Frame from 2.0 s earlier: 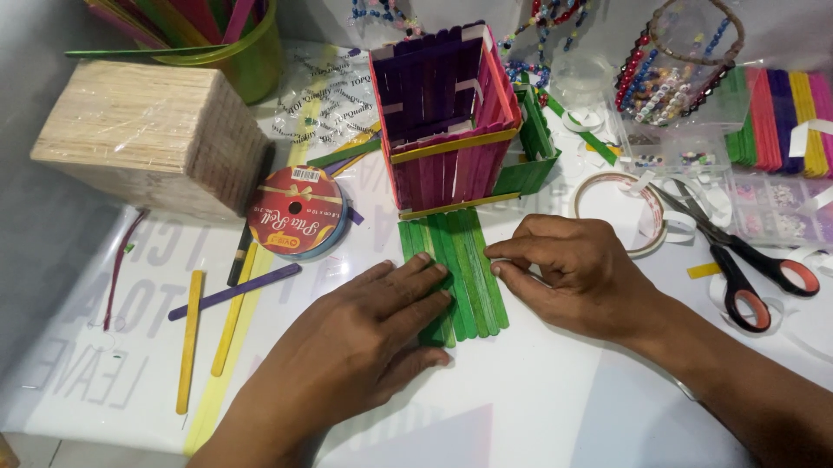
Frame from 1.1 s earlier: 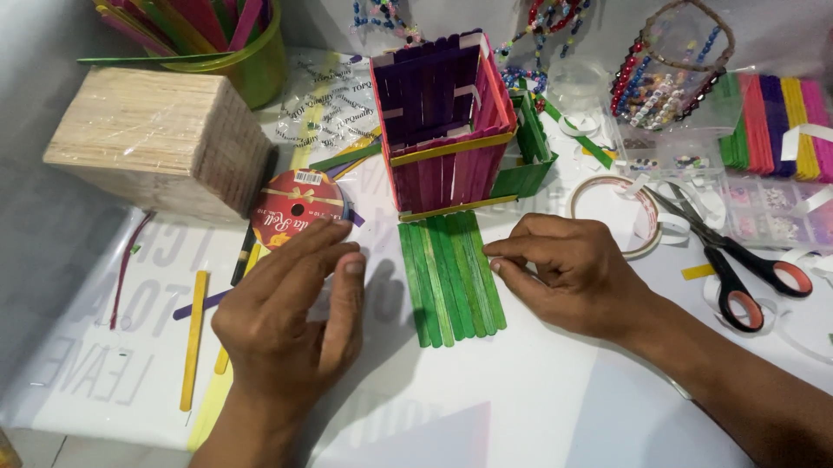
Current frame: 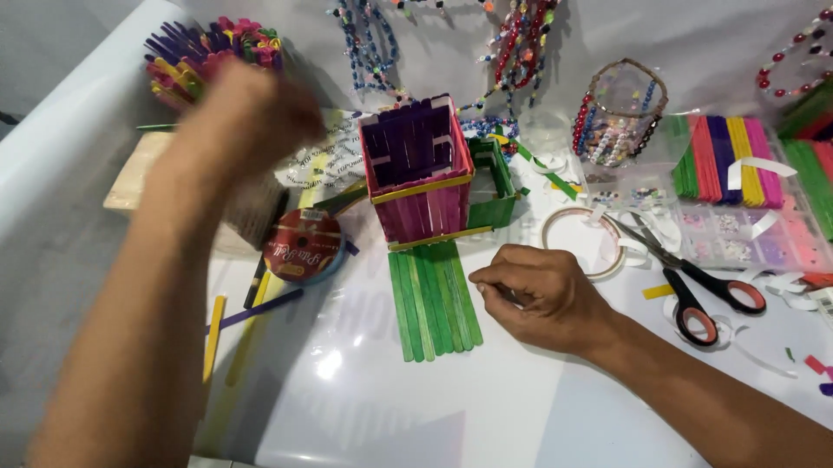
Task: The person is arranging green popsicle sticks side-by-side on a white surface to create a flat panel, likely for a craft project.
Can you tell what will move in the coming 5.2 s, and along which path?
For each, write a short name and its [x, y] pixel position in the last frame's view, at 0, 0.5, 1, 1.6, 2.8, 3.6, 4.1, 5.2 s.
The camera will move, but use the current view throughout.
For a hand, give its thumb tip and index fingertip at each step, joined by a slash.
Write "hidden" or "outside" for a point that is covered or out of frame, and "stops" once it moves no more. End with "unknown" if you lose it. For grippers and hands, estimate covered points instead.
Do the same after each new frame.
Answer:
light green popsicle stick: [342, 198] [346, 173] [449, 299] [502, 294] [481, 288] stops
left hand: [295, 124]/[307, 123] [312, 187]/[307, 183] [439, 360]/[434, 354] [350, 141]/[318, 215] [313, 162]/[299, 232] [321, 164]/[296, 237] [322, 164]/[301, 235] [183, 109]/[183, 124]
right hand: [484, 283]/[472, 284] [485, 283]/[470, 287] [475, 339]/[456, 302] [520, 291]/[525, 297] [491, 300]/[476, 280] [486, 299]/[473, 283] [483, 298]/[471, 284] [492, 288]/[481, 277]

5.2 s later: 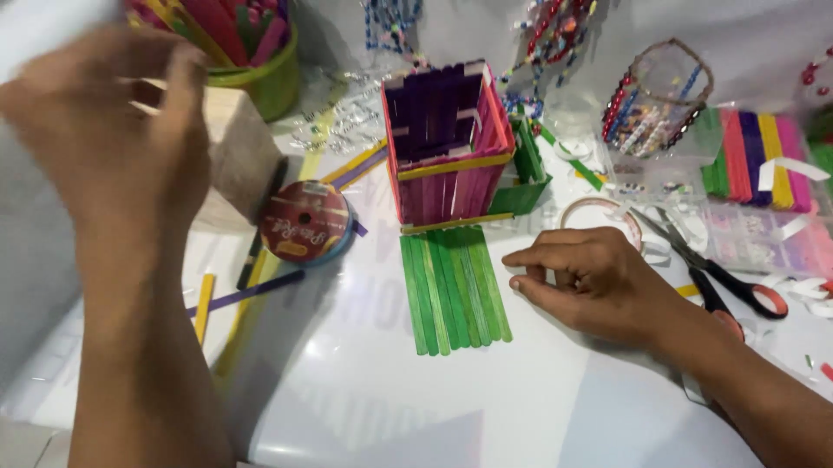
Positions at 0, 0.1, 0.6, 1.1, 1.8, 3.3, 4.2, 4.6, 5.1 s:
green popsicle stick: hidden hidden hidden [215, 10] [554, 291] [532, 274] [508, 278] stops
green popsicle stick: hidden hidden hidden hidden [519, 340] [491, 341] [279, 53] [268, 55] [277, 56]
left hand: [175, 51]/[175, 70] [186, 53]/[169, 74] [188, 30]/[189, 8] [30, 0]/outside [566, 231]/[540, 241] [403, 354]/[419, 353] [326, 68]/[317, 121] [226, 44]/[229, 106] [252, 47]/[255, 100]
right hand: [515, 282]/[504, 269] [519, 281]/[507, 266] [524, 285]/[513, 268] [535, 275]/[524, 264] [534, 316]/[548, 301] [540, 297]/[526, 276] [522, 297]/[510, 276] [519, 297]/[513, 277] [514, 297]/[509, 274]

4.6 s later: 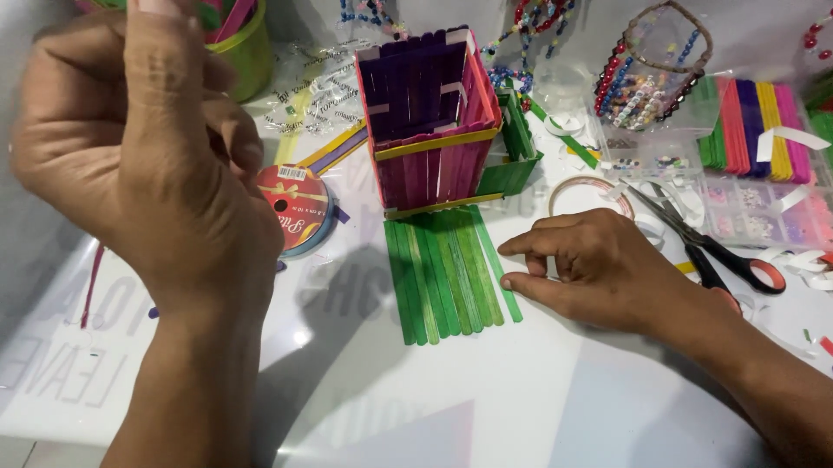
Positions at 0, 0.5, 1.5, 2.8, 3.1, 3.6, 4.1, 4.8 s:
green popsicle stick: [208, 16] [218, 16] [239, 18] [522, 269] [511, 267] [503, 268] stops
left hand: [152, 0]/[169, 80] [185, 4]/[199, 72] [301, 62]/[280, 105] [322, 50]/[330, 172] [316, 43]/[309, 178] [298, 38]/[304, 178] [304, 41]/[302, 181] [314, 44]/[305, 182]
right hand: [511, 283]/[504, 262] [506, 283]/[501, 259] [510, 277]/[505, 255] [533, 276]/[512, 255] [518, 275]/[503, 251] [510, 276]/[498, 255] [505, 275]/[496, 257] [506, 340]/[564, 309]

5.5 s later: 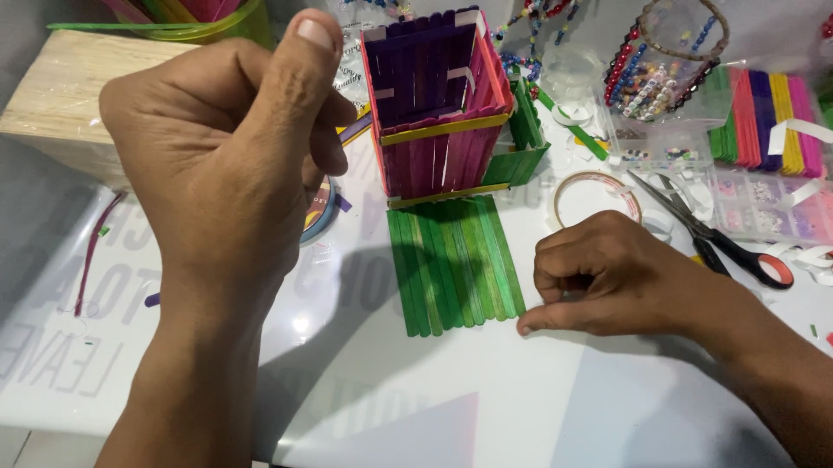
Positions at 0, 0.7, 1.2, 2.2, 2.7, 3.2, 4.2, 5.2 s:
green popsicle stick: hidden hidden hidden hidden hidden hidden [568, 266] [525, 255]
left hand: [319, 17]/[315, 157] outside/[158, 45] outside outside unknown
right hand: [521, 332]/[574, 305] [524, 317]/[586, 294] [528, 310]/[588, 299] [531, 306]/[589, 295] [536, 292]/[586, 286] [579, 239]/[578, 213] [570, 269]/[552, 255] [535, 267]/[518, 239]

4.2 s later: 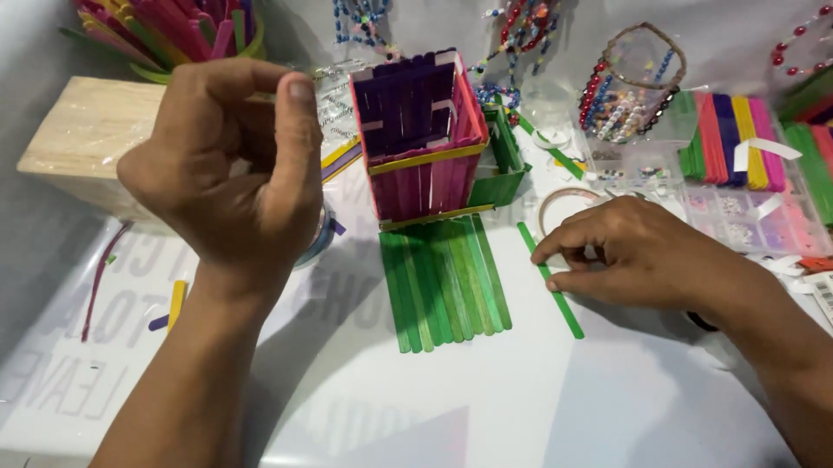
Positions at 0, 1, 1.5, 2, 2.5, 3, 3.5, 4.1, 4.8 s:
green popsicle stick: [551, 279] [509, 270] stops
left hand: [295, 70]/[291, 95] [309, 74]/[305, 114] [309, 74]/[304, 116] [310, 72]/[302, 116] [310, 72]/[303, 119] [305, 71]/[298, 116] [126, 7]/[175, 80] [196, 24]/[222, 23] outside
right hand: [551, 283]/[535, 270] [518, 281]/[501, 255] [515, 279]/[500, 256] [515, 281]/[498, 254] [511, 280]/[496, 256] [512, 281]/[497, 256] [520, 272]/[507, 237] [535, 254]/[533, 241] [533, 262]/[529, 250]

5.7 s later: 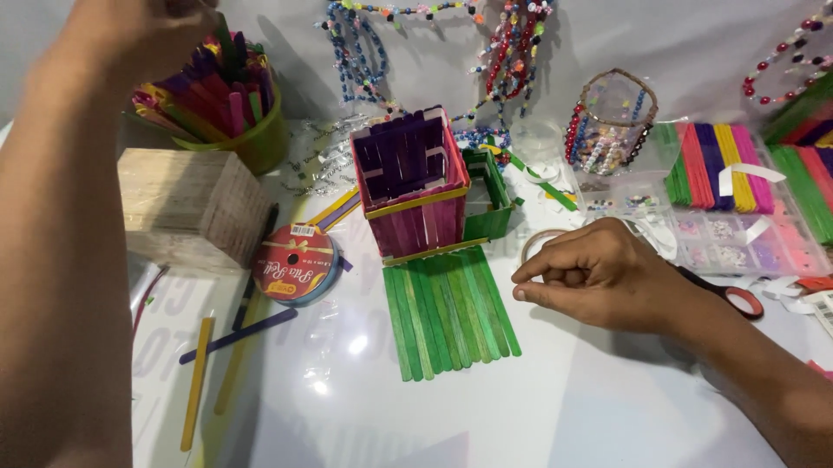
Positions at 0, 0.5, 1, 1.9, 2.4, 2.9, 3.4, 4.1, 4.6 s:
green popsicle stick: hidden hidden hidden [519, 318] [553, 337] [528, 324] [513, 303] [507, 299] [506, 299]
green popsicle stick: [223, 36] [212, 28] [285, 106] [504, 341] [271, 181] [301, 209] [297, 200] stops
right hand: [518, 295]/[513, 285] [515, 297]/[513, 285] [542, 265]/[530, 251] [532, 299]/[526, 287] [546, 282]/[560, 287] [518, 269]/[511, 259] [516, 299]/[502, 280] [506, 295]/[493, 274] [548, 286]/[548, 255]

